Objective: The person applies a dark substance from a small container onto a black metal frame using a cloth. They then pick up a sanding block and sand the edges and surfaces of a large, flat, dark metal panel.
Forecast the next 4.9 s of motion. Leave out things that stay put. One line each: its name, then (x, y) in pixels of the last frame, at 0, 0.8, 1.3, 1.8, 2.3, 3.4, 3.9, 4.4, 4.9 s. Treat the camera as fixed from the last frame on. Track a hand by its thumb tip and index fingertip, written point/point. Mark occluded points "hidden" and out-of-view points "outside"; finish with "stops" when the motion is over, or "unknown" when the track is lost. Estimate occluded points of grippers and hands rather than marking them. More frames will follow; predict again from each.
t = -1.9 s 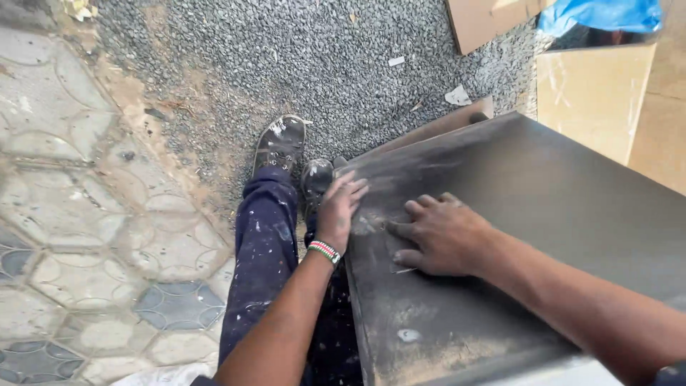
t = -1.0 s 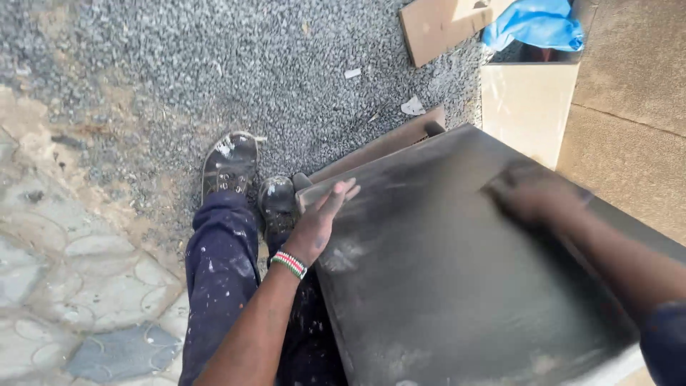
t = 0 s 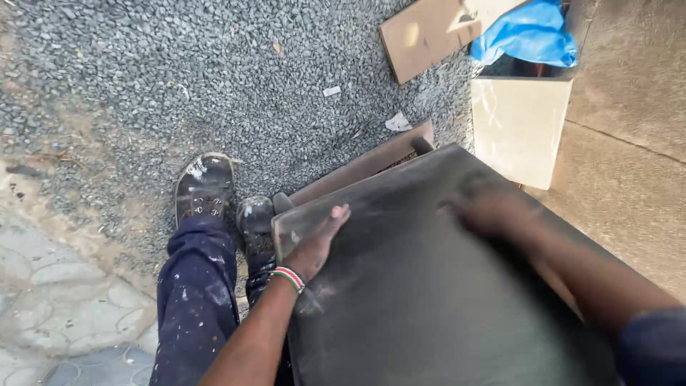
dark grey sandpaper sheet with pink backing: (482, 204) (406, 221) (334, 280) (341, 280) (346, 279) (338, 269) (328, 231) (318, 222) (347, 224)
left hand: (340, 207)/(348, 205) (239, 193)/(262, 192) (301, 234)/(304, 247) (308, 230)/(304, 240) (315, 225)/(309, 236) (283, 186)/(290, 184) (233, 205)/(249, 205) (241, 224)/(261, 225) (277, 225)/(290, 222)
right hand: (441, 206)/(462, 191) (362, 237)/(374, 216) (288, 301)/(299, 260) (298, 301)/(308, 260) (302, 300)/(309, 260) (297, 294)/(314, 261) (287, 240)/(300, 213) (277, 228)/(291, 201) (307, 227)/(324, 196)

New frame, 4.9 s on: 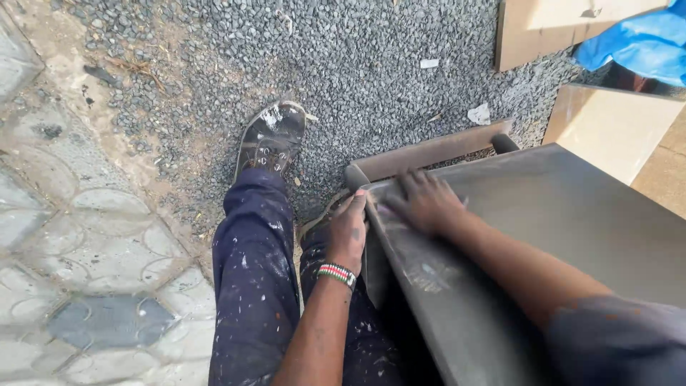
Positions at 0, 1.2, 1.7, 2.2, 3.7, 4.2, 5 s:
dark grey sandpaper sheet with pink backing: (423, 204) (418, 215) (382, 194) (389, 193) (411, 188) (406, 206) (403, 213)
left hand: (362, 187)/(365, 190) (343, 189)/(354, 191) (322, 176)/(342, 193) (316, 166)/(316, 173) (369, 176)/(365, 175) (311, 177)/(331, 178) (293, 172)/(312, 174)
right hand: (382, 198)/(399, 170) (406, 240)/(400, 219) (378, 207)/(369, 196) (359, 205)/(355, 183) (385, 184)/(387, 168) (394, 213)/(370, 190) (375, 227)/(374, 224)

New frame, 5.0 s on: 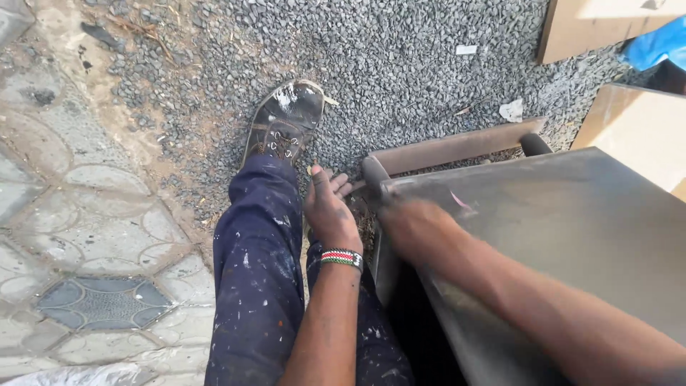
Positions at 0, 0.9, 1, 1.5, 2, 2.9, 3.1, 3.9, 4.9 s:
dark grey sandpaper sheet with pink backing: (423, 214) (418, 210) (420, 212) (441, 209) (499, 188) (406, 175) (429, 169) (428, 175) (546, 188)
left hand: (312, 164)/(330, 166) (346, 156)/(354, 164) (356, 156)/(360, 161) (354, 148)/(359, 149) (355, 148)/(357, 151) (388, 191)/(386, 186) (390, 190)/(386, 186) (392, 193)/(391, 183) (409, 174)/(405, 170)
right hand: (392, 228)/(392, 224) (384, 225)/(387, 208) (384, 225)/(388, 212) (408, 215)/(396, 199) (467, 182)/(453, 177) (391, 185)/(390, 173) (430, 178)/(412, 169) (405, 183)/(399, 176) (513, 187)/(500, 159)

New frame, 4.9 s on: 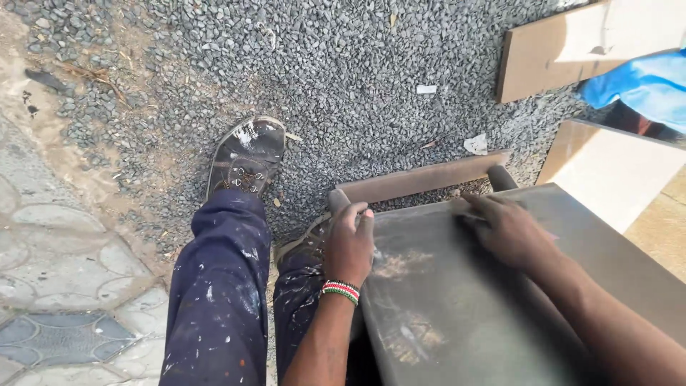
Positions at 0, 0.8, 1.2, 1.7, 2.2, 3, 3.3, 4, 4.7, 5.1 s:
dark grey sandpaper sheet with pink backing: (504, 225) (479, 244) (481, 241) (585, 221) (519, 228) (485, 229) (559, 221) (424, 271) (554, 245) (396, 251)
left hand: (367, 209)/(366, 203) (454, 193)/(438, 185) (484, 202)/(461, 191) (459, 218)/(441, 203) (493, 192)/(466, 185) (472, 168)/(447, 166) (447, 158)/(419, 158) (439, 176)/(434, 202) (336, 191)/(348, 185) (335, 202)/(337, 201)
right hand: (473, 223)/(461, 193) (444, 242)/(443, 231) (452, 257)/(437, 237) (557, 219)/(548, 198) (484, 232)/(468, 208) (459, 233)/(458, 225) (533, 216)/(530, 216) (383, 282)/(387, 283) (506, 214)/(525, 205) (352, 253)/(354, 224)

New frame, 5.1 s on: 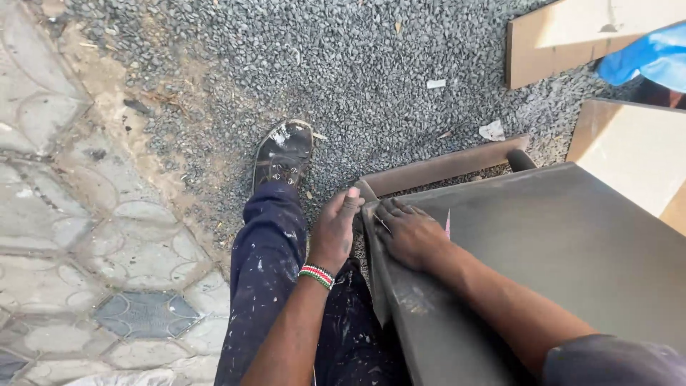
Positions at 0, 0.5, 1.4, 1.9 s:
dark grey sandpaper sheet with pink backing: (414, 229) (427, 245) (403, 249) (392, 232)
left hand: (354, 185)/(358, 188) (343, 195)/(341, 196) (315, 211)/(334, 203) (318, 216)/(339, 203)
right hand: (374, 233)/(376, 209) (400, 255)/(394, 235) (375, 261)/(365, 231) (347, 245)/(348, 206)

